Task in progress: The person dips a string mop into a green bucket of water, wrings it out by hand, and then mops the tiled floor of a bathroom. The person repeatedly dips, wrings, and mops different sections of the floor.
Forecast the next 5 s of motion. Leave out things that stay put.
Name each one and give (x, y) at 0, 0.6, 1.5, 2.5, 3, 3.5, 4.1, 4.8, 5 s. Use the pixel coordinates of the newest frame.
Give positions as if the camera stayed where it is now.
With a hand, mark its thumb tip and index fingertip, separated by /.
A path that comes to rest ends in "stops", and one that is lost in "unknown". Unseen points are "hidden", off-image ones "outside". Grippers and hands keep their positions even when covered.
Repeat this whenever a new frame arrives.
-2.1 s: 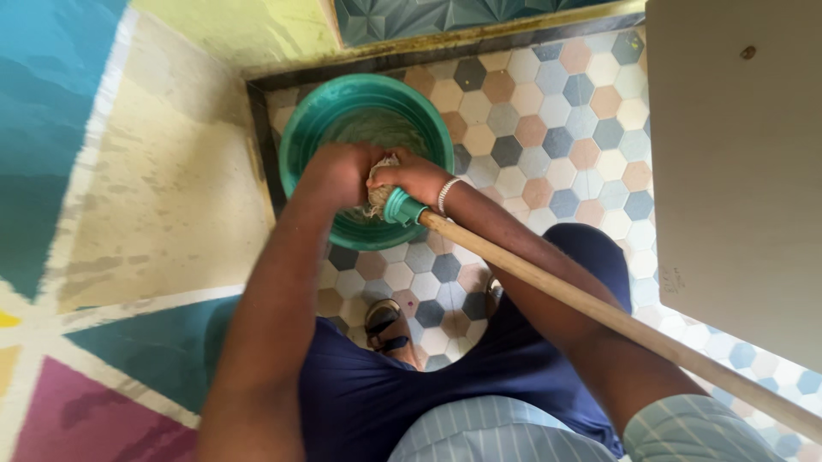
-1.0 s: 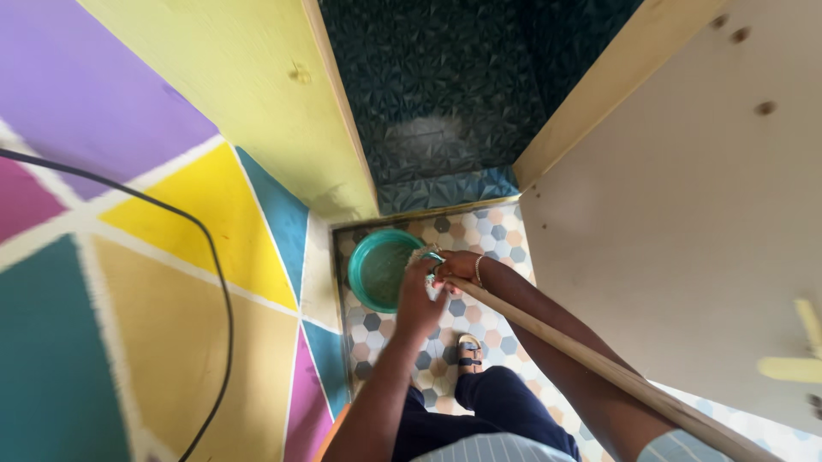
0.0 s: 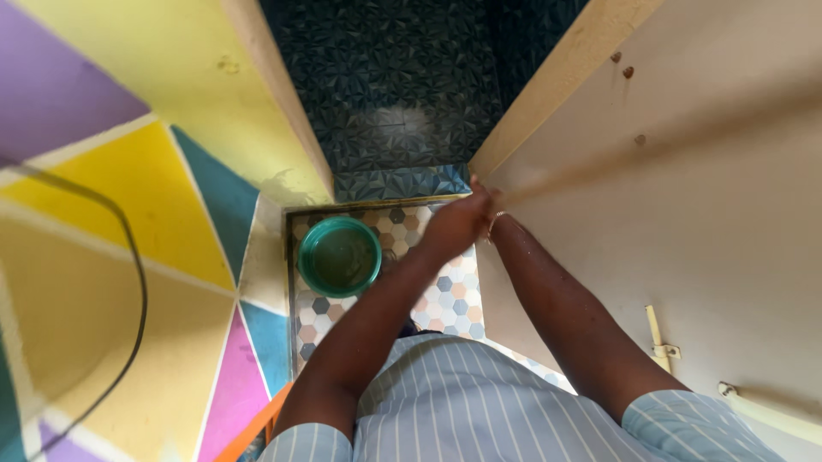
string mop with wooden handle: (501, 201) (465, 49) outside outside outside outside outside outside outside
left hand: (479, 219)/(490, 193) (455, 82)/(462, 47) outside outside outside outside outside outside outside
right hand: (461, 171)/(446, 178) outside outside outside outside unknown

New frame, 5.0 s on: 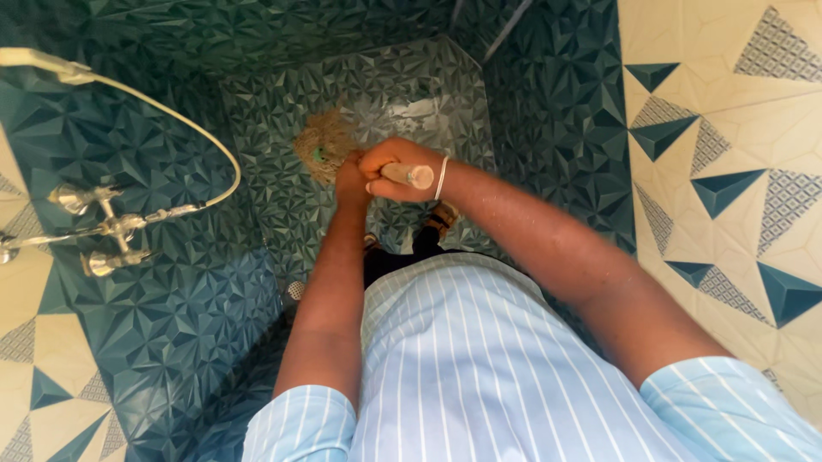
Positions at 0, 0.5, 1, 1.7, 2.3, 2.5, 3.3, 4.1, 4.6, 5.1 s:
string mop with wooden handle: (372, 164) (471, 120) (498, 127) (352, 144) (304, 33) (282, 17) (215, 28) (238, 12) (222, 60) (419, 45)
left hand: (380, 164)/(371, 157) (487, 128)/(475, 118) (495, 132)/(497, 124) (359, 151)/(345, 132) (352, 48)/(352, 53) (322, 38)/(327, 44) (269, 47)/(260, 44) (272, 40)/(279, 45) (266, 77)/(259, 74) (440, 69)/(440, 68)
right hand: (374, 191)/(386, 185) (483, 144)/(509, 137) (502, 152)/(517, 146) (375, 163)/(374, 163) (243, 4)/(255, 14) outside (157, 8)/(158, 10) outside (173, 30)/(201, 39) (398, 12)/(411, 32)

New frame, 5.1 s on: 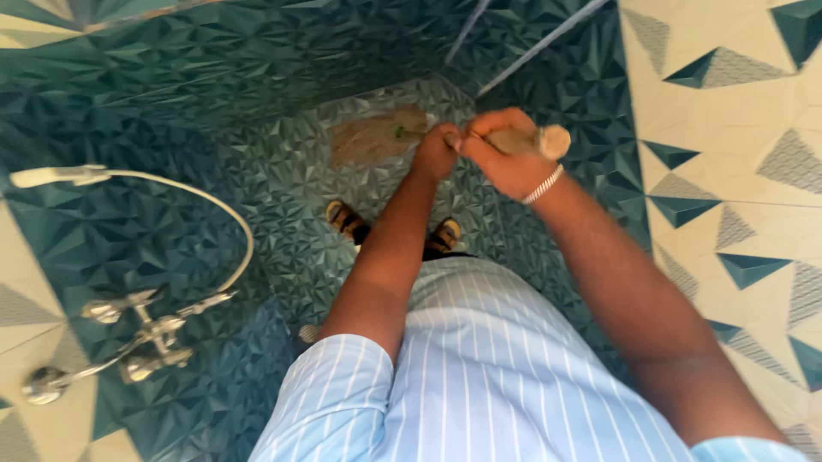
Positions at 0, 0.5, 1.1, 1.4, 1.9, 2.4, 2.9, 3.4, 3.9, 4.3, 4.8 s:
string mop with wooden handle: (455, 141) (508, 160) (372, 174) (423, 131) (481, 120) (426, 128) (525, 125) (527, 134) (465, 98) (537, 103) (539, 129)
left hand: (463, 143)/(462, 142) (501, 168)/(502, 159) (373, 169)/(360, 159) (432, 137)/(422, 127) (477, 138)/(471, 131) (412, 140)/(410, 133) (509, 135)/(508, 127) (501, 150)/(500, 142) (442, 113)/(439, 100) (523, 122)/(519, 117) (518, 145)/(516, 135)
right hand: (458, 146)/(470, 160) (522, 164)/(531, 182) (405, 199)/(403, 193) (445, 144)/(441, 139) (508, 126)/(504, 126) (470, 123)/(460, 128) (559, 140)/(558, 140) (598, 124)/(590, 127) (519, 76)/(512, 77) (587, 102)/(586, 105) (604, 137)/(597, 142)

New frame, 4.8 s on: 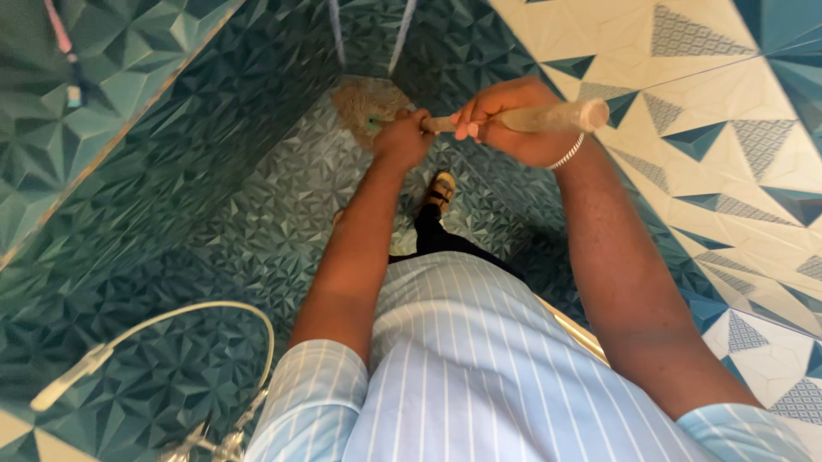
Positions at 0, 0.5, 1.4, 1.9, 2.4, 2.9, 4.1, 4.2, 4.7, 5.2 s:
string mop with wooden handle: (434, 124) (298, 216) (404, 130) (369, 160) (271, 277) (201, 317) (288, 195) (312, 177) (442, 78) (485, 98)
left hand: (433, 133)/(426, 124) (310, 216)/(299, 206) (434, 124)/(421, 117) (388, 155)/(372, 155) (291, 257)/(273, 258) (221, 276)/(220, 283) (300, 168)/(290, 169) (322, 150)/(312, 152) (447, 72)/(434, 74) (487, 95)/(473, 99)
right hand: (479, 129)/(476, 136) (319, 216)/(318, 220) (411, 162)/(409, 158) (390, 157)/(393, 164) (297, 286)/(289, 296) (190, 354)/(190, 357) (303, 228)/(301, 232) (332, 205)/(331, 207) (488, 88)/(487, 89) (534, 108)/(532, 108)

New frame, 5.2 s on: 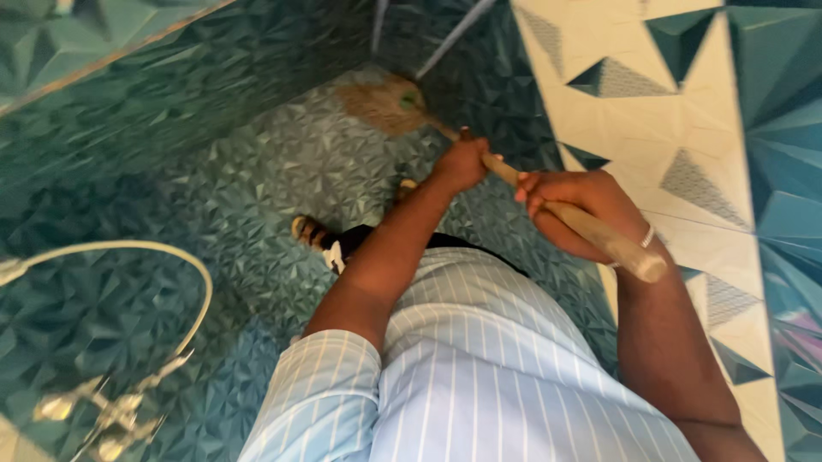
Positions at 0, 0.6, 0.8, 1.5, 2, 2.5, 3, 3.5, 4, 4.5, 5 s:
string mop with wooden handle: (493, 163) (322, 183) (244, 211) (181, 254) (333, 233) (505, 221) (451, 270) (297, 348) (274, 370) (387, 320) (483, 314)
left hand: (497, 152)/(483, 149) (346, 185)/(340, 172) (281, 206)/(273, 193) (226, 234)/(212, 229) (352, 208)/(342, 205) (496, 203)/(494, 202) (455, 252)/(452, 241) (303, 316)/(301, 306) (298, 321)/(282, 315) (404, 274)/(391, 264) (483, 281)/(485, 268)
right hand: (533, 209)/(531, 209) (347, 212)/(333, 213) (258, 240)/(242, 245) (169, 296)/(169, 296) (350, 284)/(356, 283) (551, 273)/(547, 280) (478, 317)/(476, 320) (318, 404)/(311, 397) (279, 456)/(279, 457) (393, 416)/(400, 417) (498, 392)/(499, 393)

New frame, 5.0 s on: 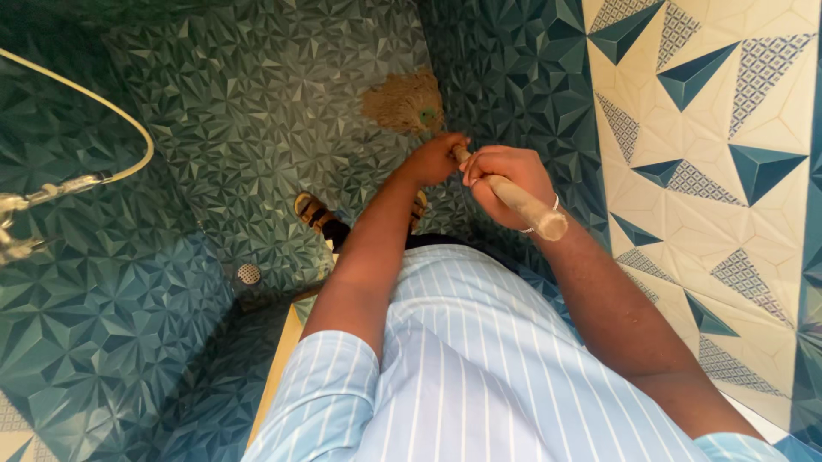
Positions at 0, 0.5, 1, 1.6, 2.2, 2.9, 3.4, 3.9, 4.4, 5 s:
string mop with wooden handle: (461, 154) (311, 176) (174, 237) (276, 128) (351, 139) (261, 171) (375, 133) (287, 142) (301, 141) (269, 154)
left hand: (462, 156)/(464, 145) (322, 182)/(318, 168) (206, 218)/(194, 206) (302, 122)/(298, 105) (371, 139)/(364, 134) (280, 158)/(257, 150) (394, 125)/(386, 127) (306, 134)/(299, 131) (327, 133)/(323, 134) (290, 158)/(281, 147)
right hand: (473, 181)/(475, 182) (316, 191)/(314, 192) (166, 278)/(160, 283) (269, 155)/(271, 167) (349, 163)/(338, 164) (268, 213)/(266, 210) (382, 178)/(386, 174) (291, 184)/(306, 184) (293, 174)/(289, 173) (280, 167)/(278, 170)

